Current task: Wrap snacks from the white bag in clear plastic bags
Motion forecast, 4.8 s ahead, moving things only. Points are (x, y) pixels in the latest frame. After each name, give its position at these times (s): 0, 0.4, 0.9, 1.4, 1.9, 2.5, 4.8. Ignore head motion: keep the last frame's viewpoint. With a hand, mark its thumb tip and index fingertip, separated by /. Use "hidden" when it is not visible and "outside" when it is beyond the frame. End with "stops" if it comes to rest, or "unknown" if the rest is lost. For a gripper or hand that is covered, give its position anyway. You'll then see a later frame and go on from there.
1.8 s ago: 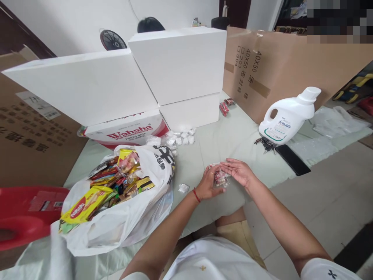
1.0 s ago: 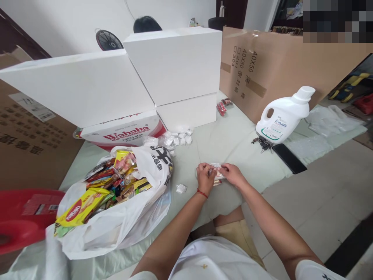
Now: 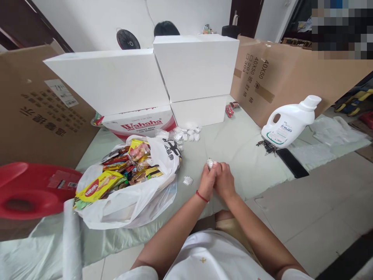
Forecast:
red and white snack packet in clear wrap: (212, 166) (210, 172) (246, 135) (239, 110) stops
clear plastic wrap sheet: hidden hidden hidden hidden (212, 145) (208, 179) (204, 166)
left hand: (214, 162)/(214, 163) (212, 168)/(212, 168) (180, 209)/(182, 213) (163, 227)/(166, 236) (176, 206)/(183, 211) (199, 187)/(198, 189) (193, 172)/(200, 175)
right hand: (213, 171)/(213, 167) (213, 177)/(211, 171) (243, 131)/(247, 136) (167, 132)/(166, 130) (206, 146)/(208, 147) (215, 172)/(219, 173) unknown

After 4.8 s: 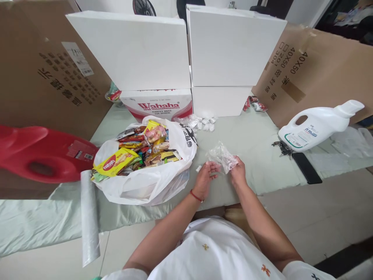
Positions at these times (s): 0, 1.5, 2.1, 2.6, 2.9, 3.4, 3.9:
clear plastic wrap sheet: (221, 158) (236, 162) (233, 152) (228, 148) (231, 152) (241, 166) (246, 153)
left hand: (211, 162)/(216, 166) (226, 144)/(228, 156) (214, 132)/(218, 139) (211, 135)/(216, 137) (206, 147)/(211, 147) (232, 153)/(219, 144) (255, 168)/(243, 160)

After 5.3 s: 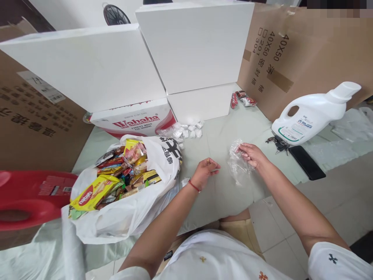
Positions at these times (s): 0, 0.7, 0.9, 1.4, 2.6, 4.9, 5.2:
clear plastic wrap sheet: (238, 163) (231, 172) (230, 174) (225, 162) (224, 158) stops
green-edged snack packet: hidden hidden hidden hidden hidden (121, 200) (196, 152)
left hand: (222, 163)/(217, 166) (222, 168)/(217, 170) (207, 165)/(203, 167) (190, 165)/(191, 159) (207, 162)/(203, 150) (212, 169)/(216, 161) unknown
right hand: (235, 146)/(240, 148) (235, 151)/(239, 152) (239, 149)/(243, 152) (227, 139)/(231, 141) (247, 151)/(250, 150) (126, 212)/(127, 198) (194, 151)/(202, 143)

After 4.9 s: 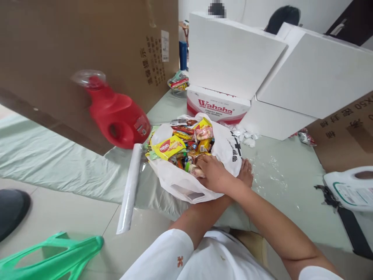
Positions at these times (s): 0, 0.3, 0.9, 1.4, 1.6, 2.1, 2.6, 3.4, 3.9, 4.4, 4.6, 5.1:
clear plastic wrap sheet: (268, 175) (268, 176) (266, 178) (269, 181) (273, 180) (272, 176) (267, 172) (264, 170) (270, 168) (270, 172) (271, 173) (268, 172)
green-edged snack packet: (197, 166) (278, 162) (261, 174) (264, 180) (269, 181) (274, 181) (269, 176) (265, 173) (274, 176) stops
right hand: (195, 177)/(196, 166) (274, 160)/(275, 155) (247, 192)/(251, 183) (271, 206)/(268, 207) (279, 205)/(276, 206) (288, 183)/(287, 184) (283, 173)/(282, 176) (266, 172)/(262, 168) (268, 170)/(262, 170) (283, 187)/(279, 185) (294, 181)/(290, 185) (273, 163)/(274, 155)

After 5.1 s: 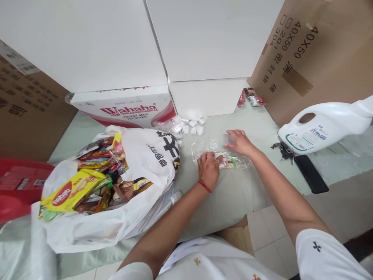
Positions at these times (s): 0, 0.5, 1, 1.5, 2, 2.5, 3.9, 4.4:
clear plastic wrap sheet: (224, 157) (218, 158) (216, 164) (217, 166) (230, 166) (235, 176) (223, 167) (221, 180)
green-edged snack packet: (226, 161) (223, 162) (219, 166) (219, 168) (231, 169) (234, 176) (224, 169) (222, 181)
left hand: (219, 161)/(223, 157) (218, 161)/(221, 159) (205, 162)/(207, 160) unknown
right hand: (227, 145)/(226, 135) (228, 153)/(225, 155) (224, 171)/(224, 175) (226, 173)/(225, 178) (226, 173)/(218, 167) (248, 168)/(243, 162) (226, 158)/(225, 165) (230, 164)/(224, 171)

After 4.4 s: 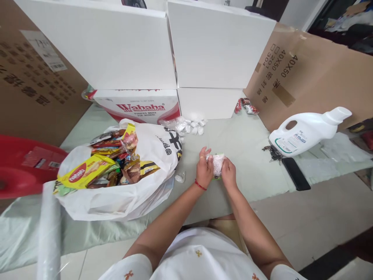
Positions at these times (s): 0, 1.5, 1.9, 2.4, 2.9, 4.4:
clear plastic wrap sheet: (217, 164) (212, 160) (216, 165) (243, 129) (243, 93) (243, 93)
green-edged snack packet: (217, 165) (212, 160) (216, 165) (243, 129) (243, 93) (243, 93)
clear plastic wrap sheet: hidden hidden hidden hidden (198, 121) (210, 174)
left hand: (211, 155)/(206, 148) (208, 154)/(210, 157) (216, 159)/(217, 159) (195, 186)/(196, 193) (180, 196)/(184, 200) (205, 172)/(201, 173)
right hand: (225, 157)/(219, 165) (214, 168)/(217, 157) (219, 171)/(218, 166) (244, 130)/(247, 132) (201, 118)/(199, 119) (217, 176)/(217, 177)

